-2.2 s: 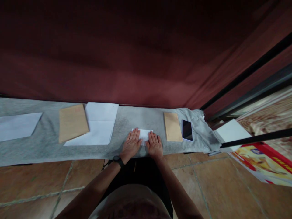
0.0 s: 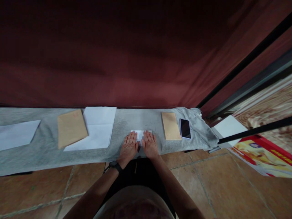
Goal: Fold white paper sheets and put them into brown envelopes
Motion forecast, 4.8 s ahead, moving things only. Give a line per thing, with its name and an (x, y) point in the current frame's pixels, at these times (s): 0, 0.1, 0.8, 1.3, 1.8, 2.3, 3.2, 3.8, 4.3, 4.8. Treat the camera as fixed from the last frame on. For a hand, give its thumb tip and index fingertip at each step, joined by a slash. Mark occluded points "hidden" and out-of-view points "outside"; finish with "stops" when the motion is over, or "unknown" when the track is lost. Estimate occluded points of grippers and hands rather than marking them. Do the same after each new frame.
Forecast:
left hand: (137, 143)/(137, 134) (137, 143)/(136, 134) (140, 142)/(139, 133) (136, 142)/(133, 133) (141, 149)/(143, 140) (141, 152)/(141, 141) (134, 135)/(136, 130) (134, 128)/(135, 131) (132, 137)/(132, 127) (141, 142)/(144, 134)
right hand: (143, 141)/(144, 133) (141, 140)/(142, 133) (146, 141)/(148, 133) (146, 141)/(148, 132) (145, 142)/(146, 135) (146, 148)/(147, 139) (147, 147)/(148, 138) (143, 142)/(142, 134) (150, 141)/(150, 135) (144, 140)/(144, 134)

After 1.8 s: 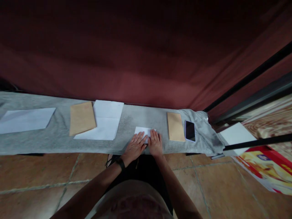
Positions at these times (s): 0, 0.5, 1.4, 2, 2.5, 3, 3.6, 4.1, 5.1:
folded white paper sheet: (145, 135) (140, 137) (145, 136) (147, 137) (145, 137) (145, 131) (141, 129) (136, 132) (139, 133)
left hand: (145, 145)/(147, 137) (145, 148)/(145, 137) (139, 131)/(141, 126) (140, 123)/(141, 126) (137, 132)/(138, 123) (145, 138)/(149, 131) (141, 139)/(140, 129) (140, 140)/(139, 130) (122, 136)/(122, 128)

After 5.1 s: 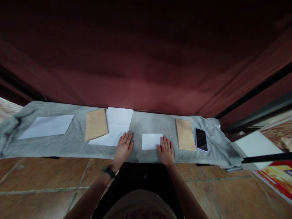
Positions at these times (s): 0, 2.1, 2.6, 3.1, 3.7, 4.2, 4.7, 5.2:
brown envelope: (96, 124) (120, 135) (135, 141) (137, 141) (138, 145) (137, 148) (140, 148) (138, 143)
left hand: (132, 142)/(132, 134) (125, 142)/(122, 142) unknown
right hand: (158, 146)/(162, 138) (159, 146)/(162, 138) (151, 145)/(148, 144) (152, 146)/(151, 146) (153, 149)/(152, 150) (157, 146)/(154, 145) (152, 149)/(148, 149) (153, 147)/(149, 144)

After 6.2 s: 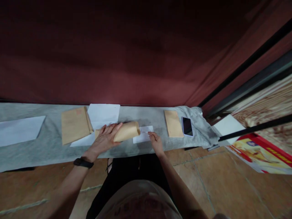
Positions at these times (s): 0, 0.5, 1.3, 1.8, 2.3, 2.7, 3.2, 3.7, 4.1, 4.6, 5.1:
folded white paper sheet: (143, 134) (143, 133) (143, 133) (143, 133) (144, 134) (144, 133) (145, 133) (145, 133) (145, 133) (146, 135) (148, 130)
brown envelope: (117, 133) (111, 131) stops
left hand: (120, 142)/(122, 125) (113, 140)/(114, 123) (113, 140)/(114, 124) (121, 138)/(120, 124) (143, 144)/(143, 134) (143, 141)/(143, 132) (143, 139)/(141, 130) (141, 140)/(141, 131) (142, 141)/(140, 133) (150, 144)/(145, 131) (146, 133)/(145, 131)
right hand: (150, 135)/(146, 134) (141, 138)/(142, 131) (141, 134)/(142, 127) (143, 132)/(143, 126) (147, 137)/(147, 130) (151, 138)/(152, 131) (151, 138)/(153, 131) (145, 139)/(146, 131) (152, 133)/(151, 127) (152, 130)/(149, 129) (155, 128)/(157, 123)

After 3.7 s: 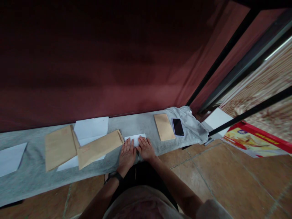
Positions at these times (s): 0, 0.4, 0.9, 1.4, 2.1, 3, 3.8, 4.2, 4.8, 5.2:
left hand: (134, 150)/(133, 141) (134, 151)/(132, 142) (141, 152)/(135, 140) (135, 143)/(135, 141) (138, 150)/(140, 142) (142, 154)/(140, 143) (138, 148)/(136, 139) (141, 152)/(143, 144) (139, 154)/(137, 143) (135, 154)/(134, 144)
right hand: (137, 148)/(138, 140) (144, 141)/(142, 135) (143, 137)/(140, 137) (144, 136)/(147, 130) (144, 142)/(145, 135) (146, 144)/(148, 136) (145, 147)/(147, 139) (142, 146)/(142, 139) (144, 146)/(146, 138) (146, 145)/(148, 137)

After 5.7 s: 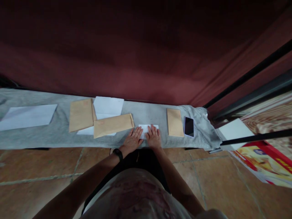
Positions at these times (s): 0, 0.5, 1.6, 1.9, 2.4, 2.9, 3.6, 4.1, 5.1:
folded white paper sheet: (148, 132) (148, 132) (151, 131) (151, 131) (148, 132) (155, 127) (150, 132) (149, 132) (155, 130)
brown envelope: (114, 125) (114, 125) (125, 130) (127, 131) (123, 131) (122, 131) (127, 132) (134, 133) (140, 125)
left hand: (142, 140)/(143, 131) (131, 131)/(128, 116) (136, 136)/(139, 121) (134, 138)/(136, 122) (128, 137)/(129, 121) (127, 137)/(127, 122) (132, 138)/(132, 122) (138, 141)/(140, 123) (137, 133)/(129, 121)
right hand: (146, 134)/(148, 127) (148, 134)/(150, 127) (138, 132)/(136, 134) (142, 131)/(140, 134) (153, 133)/(158, 130) (164, 130)/(162, 130) (158, 132)/(156, 136) (146, 133)/(146, 137) (152, 131)/(151, 133)

